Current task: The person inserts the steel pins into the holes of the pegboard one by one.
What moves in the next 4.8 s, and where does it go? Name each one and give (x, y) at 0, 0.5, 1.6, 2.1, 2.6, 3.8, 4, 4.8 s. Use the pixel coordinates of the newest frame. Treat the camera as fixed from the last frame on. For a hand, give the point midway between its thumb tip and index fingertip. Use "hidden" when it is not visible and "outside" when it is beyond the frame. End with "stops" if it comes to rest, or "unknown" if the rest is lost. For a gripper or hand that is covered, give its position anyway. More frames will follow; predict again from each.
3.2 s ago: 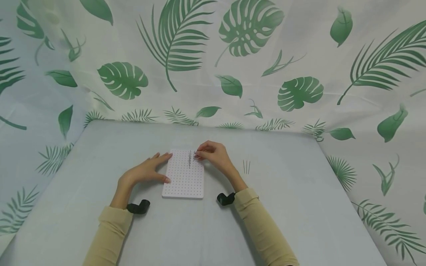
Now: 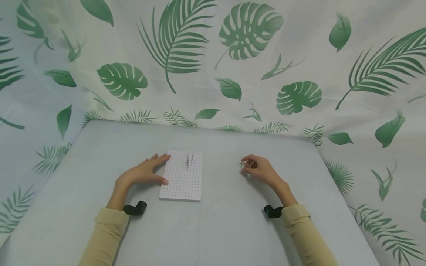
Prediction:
thin steel pin: (242, 168) (242, 169) (247, 167) (243, 164) (237, 163) (218, 160) (215, 161) (207, 160)
right hand: (248, 166) (249, 168) (250, 165) (247, 163) (240, 161) (221, 158) (219, 158) (212, 158)

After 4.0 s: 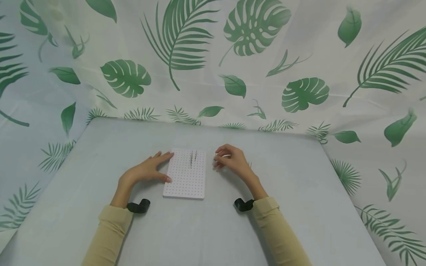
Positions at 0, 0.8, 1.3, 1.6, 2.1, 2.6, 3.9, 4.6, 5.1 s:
thin steel pin: (219, 159) (210, 158) (202, 159) (201, 158) (199, 158) (198, 159) (196, 158) hidden hidden
right hand: (223, 156) (215, 156) (210, 157) (209, 156) (207, 156) (206, 157) (217, 161) (241, 163) (256, 165)

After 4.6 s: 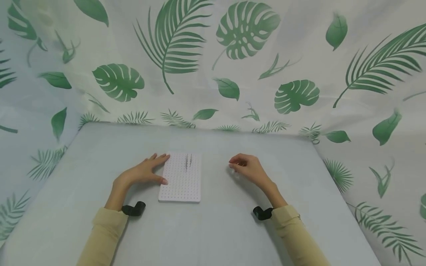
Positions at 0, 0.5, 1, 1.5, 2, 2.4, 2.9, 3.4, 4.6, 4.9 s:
thin steel pin: (246, 169) (246, 169) (246, 169) (246, 169) (246, 169) (247, 169) (248, 168) (248, 165) (231, 158) (226, 157)
right hand: (236, 164) (251, 167) (254, 168) (253, 169) (253, 169) (253, 169) (255, 168) (253, 164) (234, 156) (229, 156)

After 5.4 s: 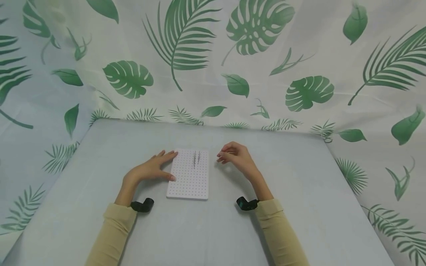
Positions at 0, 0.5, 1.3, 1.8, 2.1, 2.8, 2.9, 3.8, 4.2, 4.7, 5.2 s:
thin steel pin: (225, 154) (216, 155) (206, 157) (204, 159) (202, 159) (201, 159) (200, 159) (199, 162) (199, 162) hidden hidden
right hand: (228, 153) (221, 153) (211, 155) (211, 158) (210, 159) (208, 161) (208, 161) (226, 153) (237, 147) (246, 152) (258, 158)

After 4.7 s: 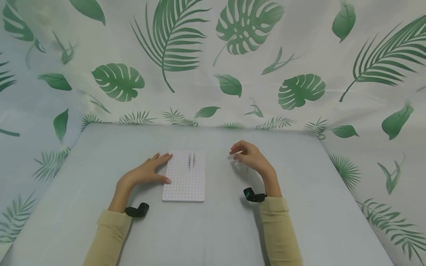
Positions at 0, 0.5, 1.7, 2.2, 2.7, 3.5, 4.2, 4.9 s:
thin steel pin: (247, 169) (247, 169) (248, 166) (249, 166) (248, 166) (248, 166) (247, 164) (243, 159)
right hand: (241, 152) (253, 157) (255, 167) (256, 167) (255, 167) (256, 167) (255, 161) (248, 159)

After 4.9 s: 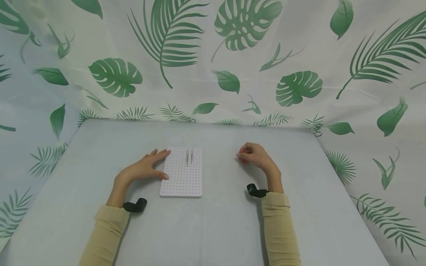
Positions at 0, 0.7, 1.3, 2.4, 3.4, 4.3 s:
thin steel pin: (241, 155) (237, 153) (233, 151) (218, 154) (206, 156) (198, 160)
right hand: (246, 155) (241, 153) (236, 151) (222, 154) (211, 155) (206, 159)

